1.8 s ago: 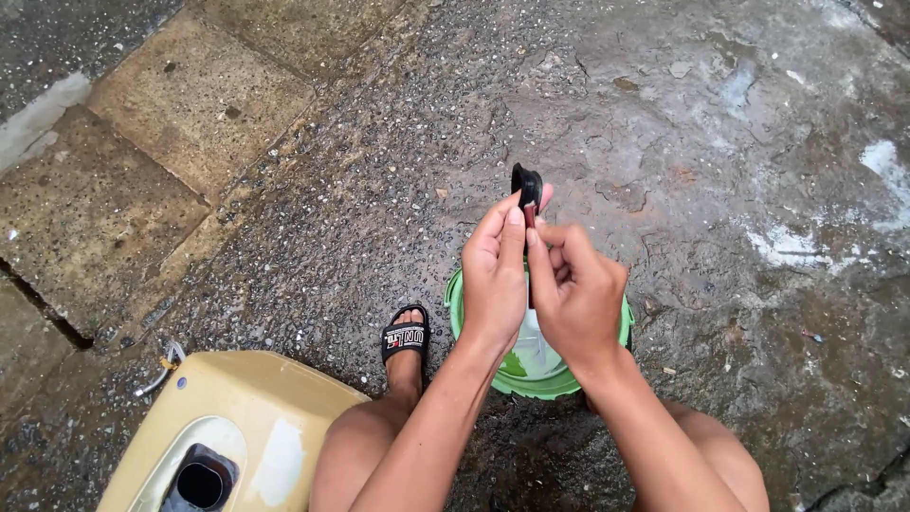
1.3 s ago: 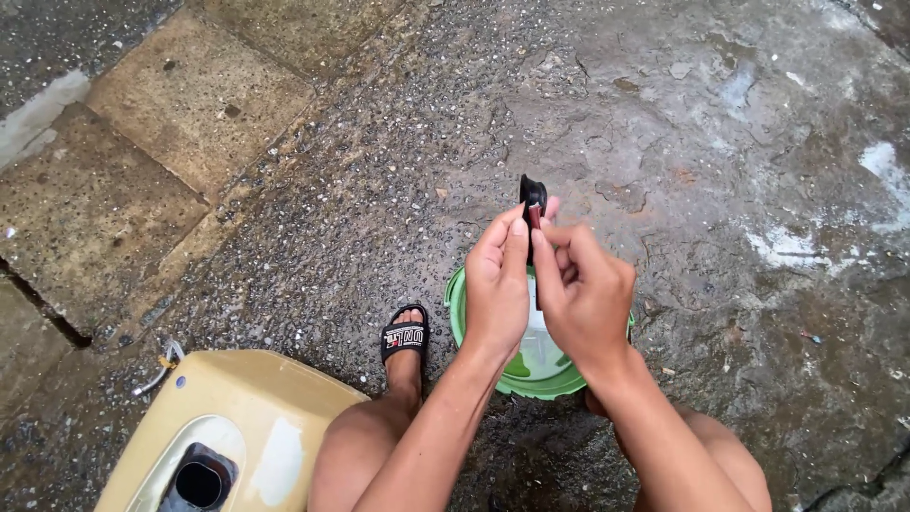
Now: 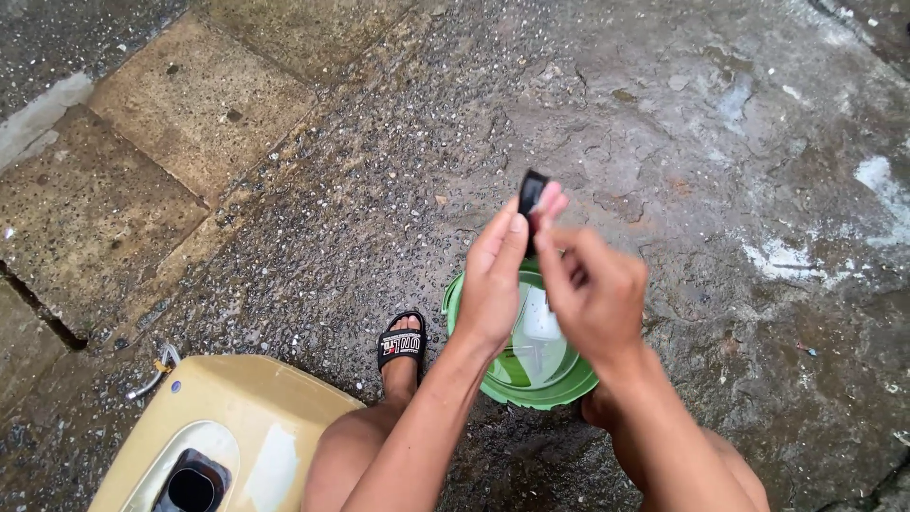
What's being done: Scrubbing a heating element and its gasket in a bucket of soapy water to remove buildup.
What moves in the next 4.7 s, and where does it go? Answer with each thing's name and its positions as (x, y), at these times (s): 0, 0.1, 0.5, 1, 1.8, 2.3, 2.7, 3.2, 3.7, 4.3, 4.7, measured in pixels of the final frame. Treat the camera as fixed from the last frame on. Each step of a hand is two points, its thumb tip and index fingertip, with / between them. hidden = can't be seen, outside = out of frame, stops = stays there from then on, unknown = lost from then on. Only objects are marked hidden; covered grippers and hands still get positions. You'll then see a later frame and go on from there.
black rubber gasket ring: (530, 202) (534, 200) (547, 200) (547, 206) (552, 209) (511, 266) (485, 311) (495, 283) (563, 236) (564, 215) (568, 221)
slim dark red scraping tool: (542, 228) (543, 228) (550, 213) (559, 217) (569, 248) (616, 225) (614, 234) (596, 238) (628, 243) (622, 231) (623, 233)
left hand: (522, 217)/(540, 179) (525, 219)/(545, 181) (538, 226)/(556, 192) (537, 228)/(555, 194) (524, 216)/(543, 178) (504, 277)/(503, 265) (491, 338)/(483, 344) (488, 290)/(483, 300) (521, 262)/(560, 232) (534, 225)/(549, 224) (553, 236)/(557, 253)
right hand: (547, 235)/(540, 239) (544, 233)/(540, 236) (554, 220)/(546, 220) (563, 197)/(557, 194) (574, 226)/(572, 218) (622, 203)/(622, 207) (621, 247)/(623, 247) (605, 249)/(608, 251) (632, 224)/(629, 217) (629, 208)/(604, 204) (572, 225)/(562, 221)

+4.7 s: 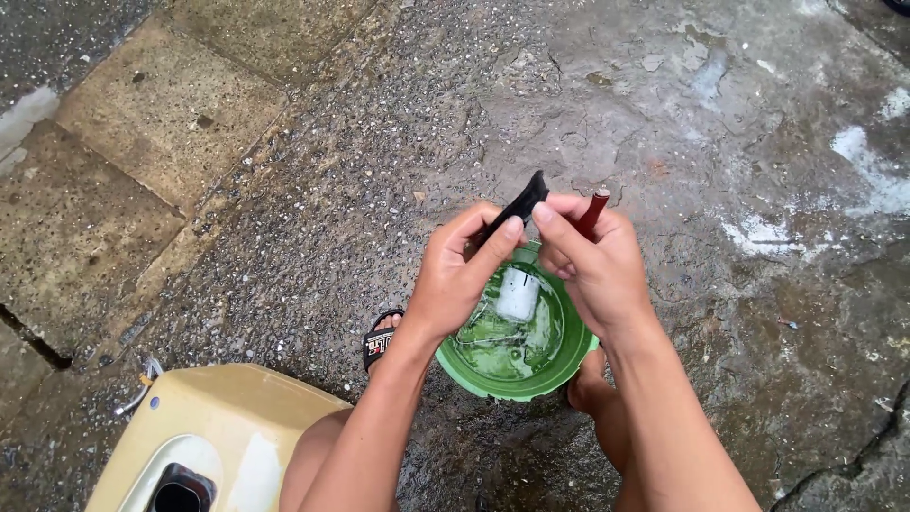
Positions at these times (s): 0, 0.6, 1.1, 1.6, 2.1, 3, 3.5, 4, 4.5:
black rubber gasket ring: (515, 210) (505, 220) (544, 251) (563, 269) (563, 282) (538, 352) stops
slim dark red scraping tool: (591, 216) (601, 221) (570, 231) (572, 271) (580, 271) (620, 243) (614, 256) (550, 296) (586, 278)
metal heating element with oval flange: (492, 338) (492, 338) (492, 338) (487, 343) (497, 340) (527, 295) (535, 265) (512, 189) (488, 189)
left hand: (519, 225)/(525, 241) (483, 190)/(501, 180) (510, 264)/(497, 253) (477, 351)/(472, 349) (476, 325)/(475, 328) (467, 273)/(480, 263) (454, 234)/(470, 217) (463, 211)/(492, 203) (469, 211)/(481, 188)
right hand: (541, 212)/(532, 209) (530, 234)/(541, 223) (566, 248)/(579, 251) (570, 287)/(593, 292) (572, 292)/(595, 292) (593, 218)/(569, 259) (558, 265)/(551, 249) (514, 275)/(521, 247) (528, 265)/(514, 236)

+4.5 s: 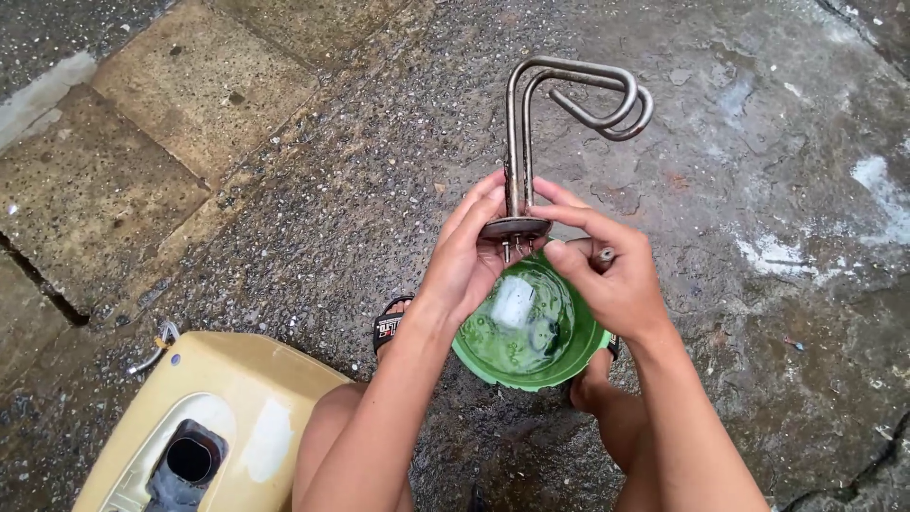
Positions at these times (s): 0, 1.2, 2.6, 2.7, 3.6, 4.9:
slim dark red scraping tool: (603, 259) (674, 224) (627, 255) (625, 254) (596, 293) (574, 250)
metal heating element with oval flange: (532, 149) (533, 208) (512, 215) (510, 218) (528, 260) (484, 228)
left hand: (494, 191)/(505, 173) (512, 206)/(527, 187) (458, 170)/(515, 180) (457, 172)/(512, 190) (561, 304)/(550, 199) (520, 203)/(515, 156)
right hand: (548, 244)/(537, 215) (640, 207)/(608, 198) (551, 261)/(561, 238) (548, 260)/(557, 237) (539, 265)/(541, 248) (588, 237)/(560, 224)

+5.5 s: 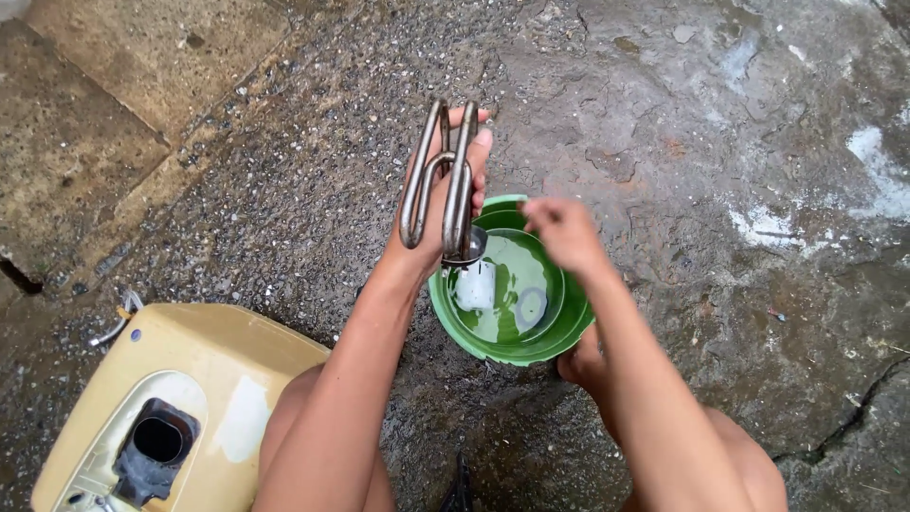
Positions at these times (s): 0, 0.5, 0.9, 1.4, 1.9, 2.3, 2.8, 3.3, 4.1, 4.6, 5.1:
slim dark red scraping tool: (545, 291) (531, 306) (542, 293) (561, 268) (585, 224) (588, 236) (669, 180) (685, 162) (595, 192) (570, 176) (560, 166)
metal heating element with oval flange: (445, 188) (413, 190) (426, 200) (438, 184) (466, 216) (504, 256) (561, 212) (571, 190) (535, 195) (530, 185) (529, 182)
left hand: (483, 134)/(485, 115) (430, 113)/(450, 135) (420, 120)/(458, 154) (450, 121)/(485, 157) (424, 137)/(445, 174) (494, 169)/(505, 193) (499, 153)/(541, 201) (600, 207)/(566, 107) (533, 125)/(522, 96) (529, 114)/(511, 89) (524, 117)/(503, 90)
right hand: (530, 207)/(524, 215) (538, 331)/(533, 317) (546, 289)/(554, 283) (560, 258)/(549, 248) (580, 252)/(548, 206) (547, 238)/(532, 224) (616, 170)/(610, 183) (633, 142)/(625, 157) (598, 177)/(583, 150) (579, 174)/(572, 152) (571, 167)/(563, 147)

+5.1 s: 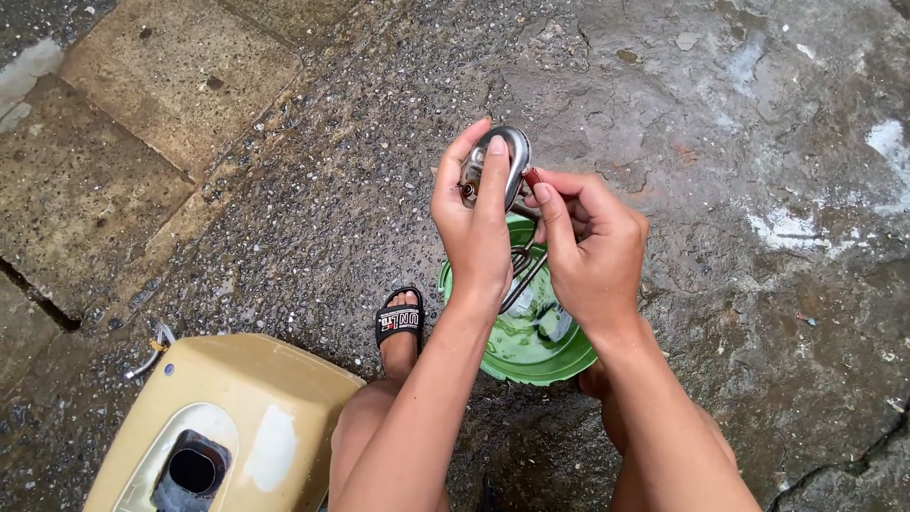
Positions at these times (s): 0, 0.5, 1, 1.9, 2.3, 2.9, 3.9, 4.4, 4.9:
slim dark red scraping tool: (536, 186) (522, 195) (545, 221) (552, 223) (549, 230) (544, 227) (553, 210) (550, 222) (544, 226)
left hand: (499, 145)/(481, 122) (497, 148)/(479, 126) (499, 148)/(482, 128) (496, 156)/(487, 135) (490, 163)/(482, 143) (490, 158)/(479, 136) (490, 163)/(479, 141) (490, 162)/(481, 140) (485, 162)/(473, 141)
right hand: (546, 187)/(537, 170) (521, 197)/(521, 185) (529, 200)/(525, 197) (531, 197)/(528, 197) (526, 206)/(523, 206) (520, 197)/(513, 198) (537, 183)/(531, 185) (530, 195)/(527, 195) (523, 202)/(519, 198)

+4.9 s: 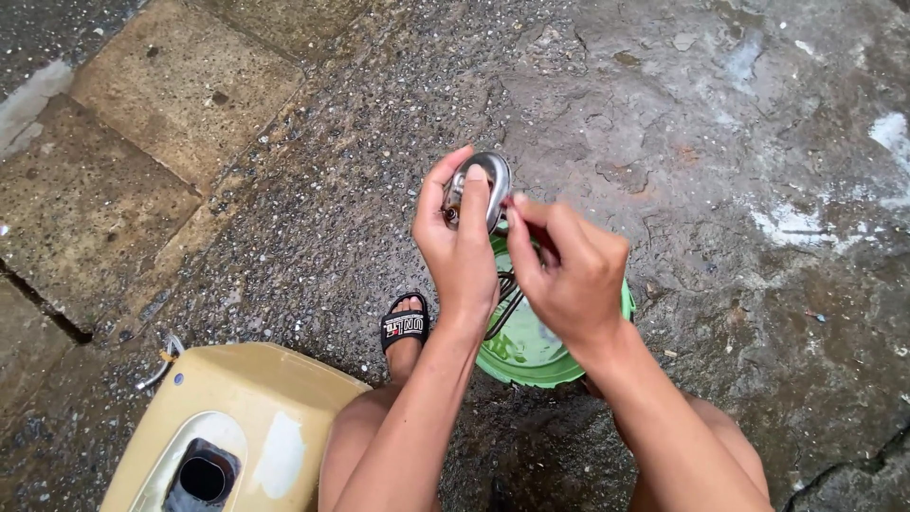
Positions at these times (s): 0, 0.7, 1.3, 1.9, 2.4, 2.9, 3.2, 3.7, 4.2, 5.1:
slim dark red scraping tool: (537, 232) (541, 220) (539, 238) (550, 238) (561, 233) (567, 237) (555, 247) (560, 234) (560, 231) (546, 199)
metal heating element with oval flange: (488, 208) (490, 211) (490, 207) (495, 212) (502, 215) stops
left hand: (477, 171)/(466, 150) (483, 175)/(472, 153) (484, 174)/(476, 152) (495, 178)/(489, 150) (499, 186)/(498, 157) (503, 189)/(498, 163) (498, 185)/(495, 160) (498, 185)/(493, 161) (494, 184)/(490, 157) (511, 198)/(509, 169)
right hand: (516, 209)/(512, 205) (523, 194)/(518, 194) (517, 213)/(514, 213) (531, 217)/(524, 218) (544, 208)/(537, 206) (545, 206)/(540, 205) (536, 224)/(528, 222) (537, 205)/(532, 204) (541, 201)/(533, 202) (553, 204)/(548, 202)

